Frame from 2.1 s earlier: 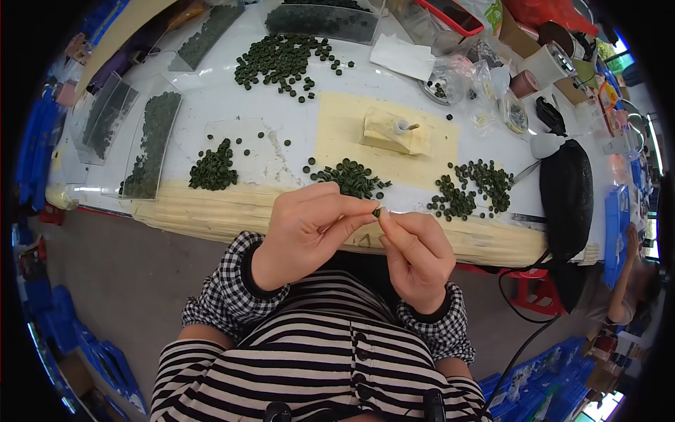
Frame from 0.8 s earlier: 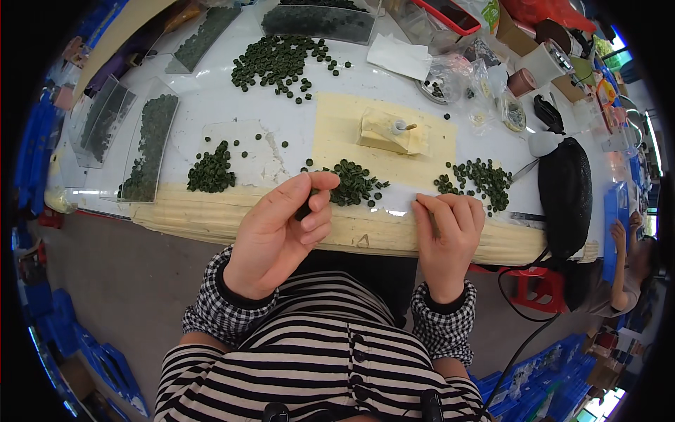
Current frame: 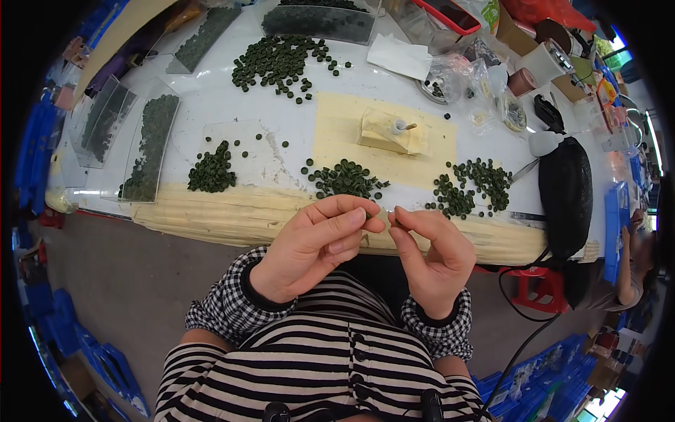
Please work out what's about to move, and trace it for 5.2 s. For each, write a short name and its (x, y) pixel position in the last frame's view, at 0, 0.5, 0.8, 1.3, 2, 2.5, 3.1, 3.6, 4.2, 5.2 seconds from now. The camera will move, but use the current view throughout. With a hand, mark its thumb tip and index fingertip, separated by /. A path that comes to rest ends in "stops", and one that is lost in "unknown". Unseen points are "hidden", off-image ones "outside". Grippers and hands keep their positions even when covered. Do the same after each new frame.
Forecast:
small dark green button cap: (394, 220) (394, 226) (386, 224) (376, 225) (385, 228) (385, 225) (386, 225) (380, 229) (380, 225) (380, 232)
handful of dark green button pieces: (325, 218) (339, 224) (337, 225) (327, 231) (336, 234) hidden hidden hidden hidden hidden
left hand: (354, 211)/(374, 207) (356, 224)/(375, 213) (361, 232)/(376, 215) (365, 233)/(375, 218) (374, 234)/(385, 217) (372, 237)/(375, 221) (371, 237)/(373, 220) (367, 238)/(377, 220) (365, 232)/(371, 217) (362, 235)/(379, 221)
right hand: (393, 230)/(400, 213) (390, 235)/(398, 223) (385, 234)/(391, 221) (381, 230)/(387, 220) (391, 225)/(398, 224) (386, 232)/(393, 226) (384, 234)/(392, 225) (380, 244)/(385, 233) (382, 243)/(385, 224) (380, 248)/(382, 228)

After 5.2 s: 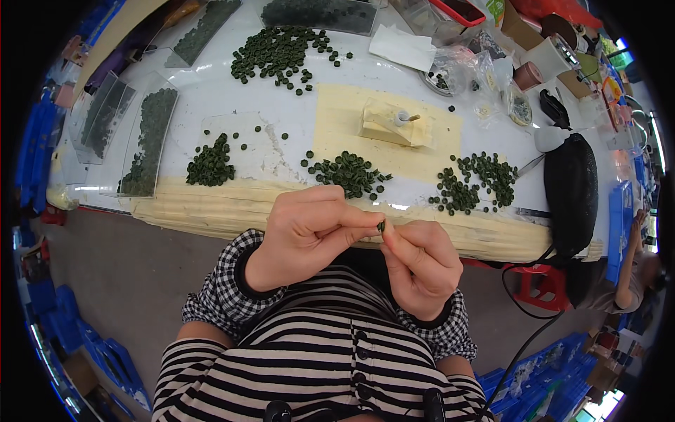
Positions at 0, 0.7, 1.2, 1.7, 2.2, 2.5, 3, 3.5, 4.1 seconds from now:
small dark green button cap: hidden hidden hidden hidden hidden (402, 217) (397, 224) (395, 223) (388, 221)
left hand: (363, 229)/(381, 216) (320, 195)/(324, 180) (300, 176)/(312, 159) (322, 187)/(357, 192) (352, 207)/(375, 204) (354, 211)/(375, 206) (353, 210)/(374, 205) (360, 218)/(375, 219) (370, 215)/(378, 219)
right hand: (382, 244)/(384, 223) (430, 212)/(436, 198) (441, 201)/(445, 197) (434, 206)/(442, 203) (414, 218)/(421, 210) (401, 226)/(407, 213) (389, 234)/(394, 216) (390, 236)/(395, 222) (387, 231)/(396, 220)

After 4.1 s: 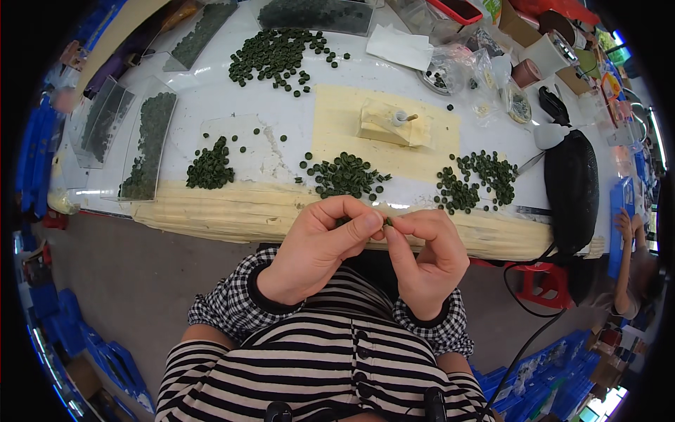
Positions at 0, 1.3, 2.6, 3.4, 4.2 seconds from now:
left hand: (369, 216)/(378, 219) (372, 225)/(381, 208) (371, 230)/(383, 218) (312, 181)/(317, 162) (314, 181)/(349, 171)
right hand: (387, 232)/(396, 221) (384, 239)/(389, 217) (382, 244)/(387, 226) (446, 195)/(451, 186) (442, 186)/(448, 182)

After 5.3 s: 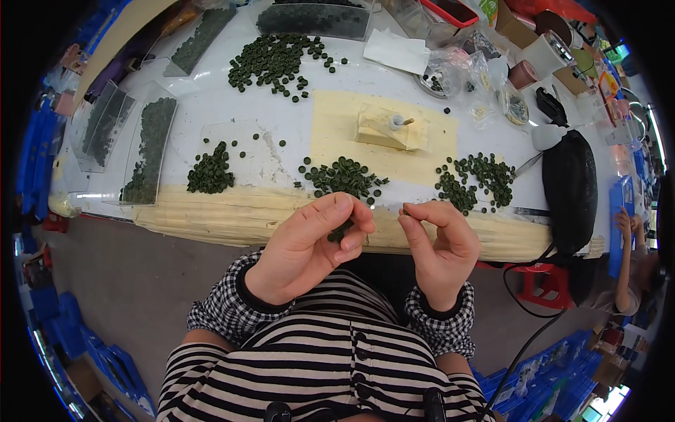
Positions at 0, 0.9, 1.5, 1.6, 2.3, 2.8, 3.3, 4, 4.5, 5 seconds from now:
small dark green button cap: (404, 213) (386, 224) (384, 223) (383, 223) (378, 220) (376, 222) stops
handful of dark green button pieces: (339, 232) (329, 223) (330, 228) (330, 228) (322, 227) (320, 228) hidden hidden hidden hidden
left hand: (342, 196)/(362, 216) (355, 222)/(372, 204) (366, 233)/(371, 219) (366, 232)/(371, 218) (364, 235)/(369, 217) (364, 236)/(367, 220) (367, 234)/(367, 214) (365, 230)/(370, 214) stops
right hand: (403, 218)/(410, 209) (386, 233)/(391, 223) (383, 226)/(393, 221) (383, 226)/(392, 222) (382, 227)/(389, 220) (382, 229)/(386, 219) (380, 232)/(383, 222) (380, 236)/(381, 225) (378, 239)/(381, 222) (376, 245)/(379, 224)

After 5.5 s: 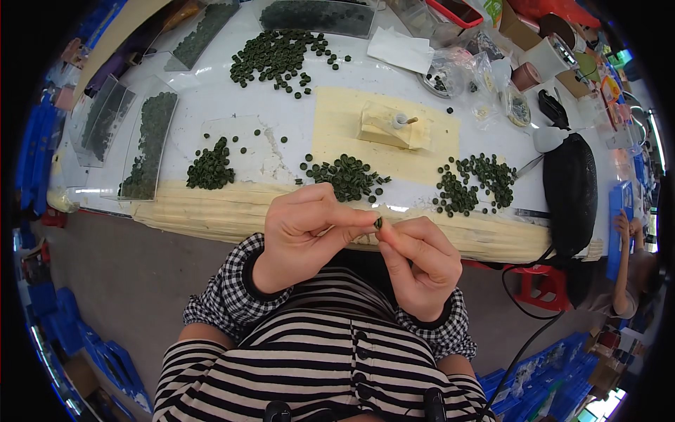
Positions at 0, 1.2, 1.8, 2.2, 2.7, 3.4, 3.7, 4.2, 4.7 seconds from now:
small dark green button cap: hidden (435, 201) (435, 201) hidden hidden (417, 213) (411, 221) (397, 226) (385, 229)
handful of dark green button pieces: hidden hidden hidden hidden (334, 212) (335, 217) (336, 219) (336, 223) (334, 226)
left hand: (365, 228)/(375, 214) (363, 227)/(371, 213) (331, 183)/(333, 167) (276, 164)/(288, 139) (333, 182)/(367, 178) (351, 203)/(377, 202) (353, 203)/(377, 203) (367, 227)/(379, 214) (366, 232)/(375, 224)
right hand: (379, 243)/(381, 223) (380, 240)/(380, 223) (442, 212)/(450, 200) (436, 208)/(440, 200) (435, 209)/(441, 206) (417, 219)/(423, 211) (407, 231)/(414, 219) (395, 235)/(398, 225) (388, 234)/(395, 226)

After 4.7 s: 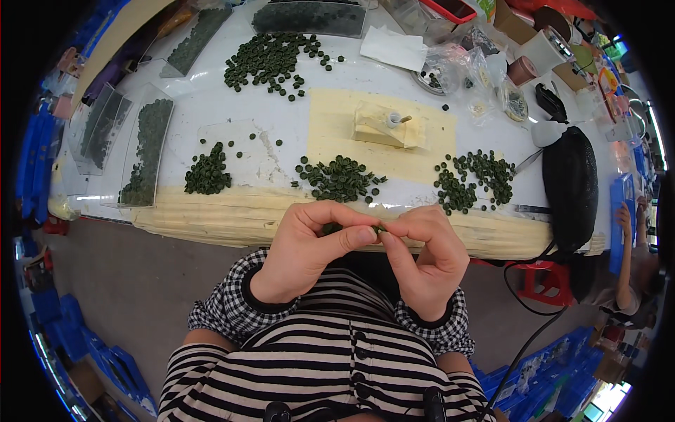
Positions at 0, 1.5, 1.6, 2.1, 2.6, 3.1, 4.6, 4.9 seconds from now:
small dark green button cap: (382, 229) (383, 224) (383, 224) (402, 226) (388, 228) (382, 226) stops
left hand: (363, 233)/(372, 225) (367, 228)/(372, 226) (366, 227)/(371, 225) (361, 224)/(373, 218) (371, 235)/(379, 228) (371, 236)/(373, 224) (367, 228)/(373, 206) (368, 229)/(377, 211)
right hand: (385, 234)/(391, 227) (384, 234)/(389, 226) (385, 234)/(389, 226) (400, 233)/(407, 225) (385, 234)/(397, 225) (382, 235)/(391, 226) (383, 239)/(385, 221) (381, 241)/(384, 222)

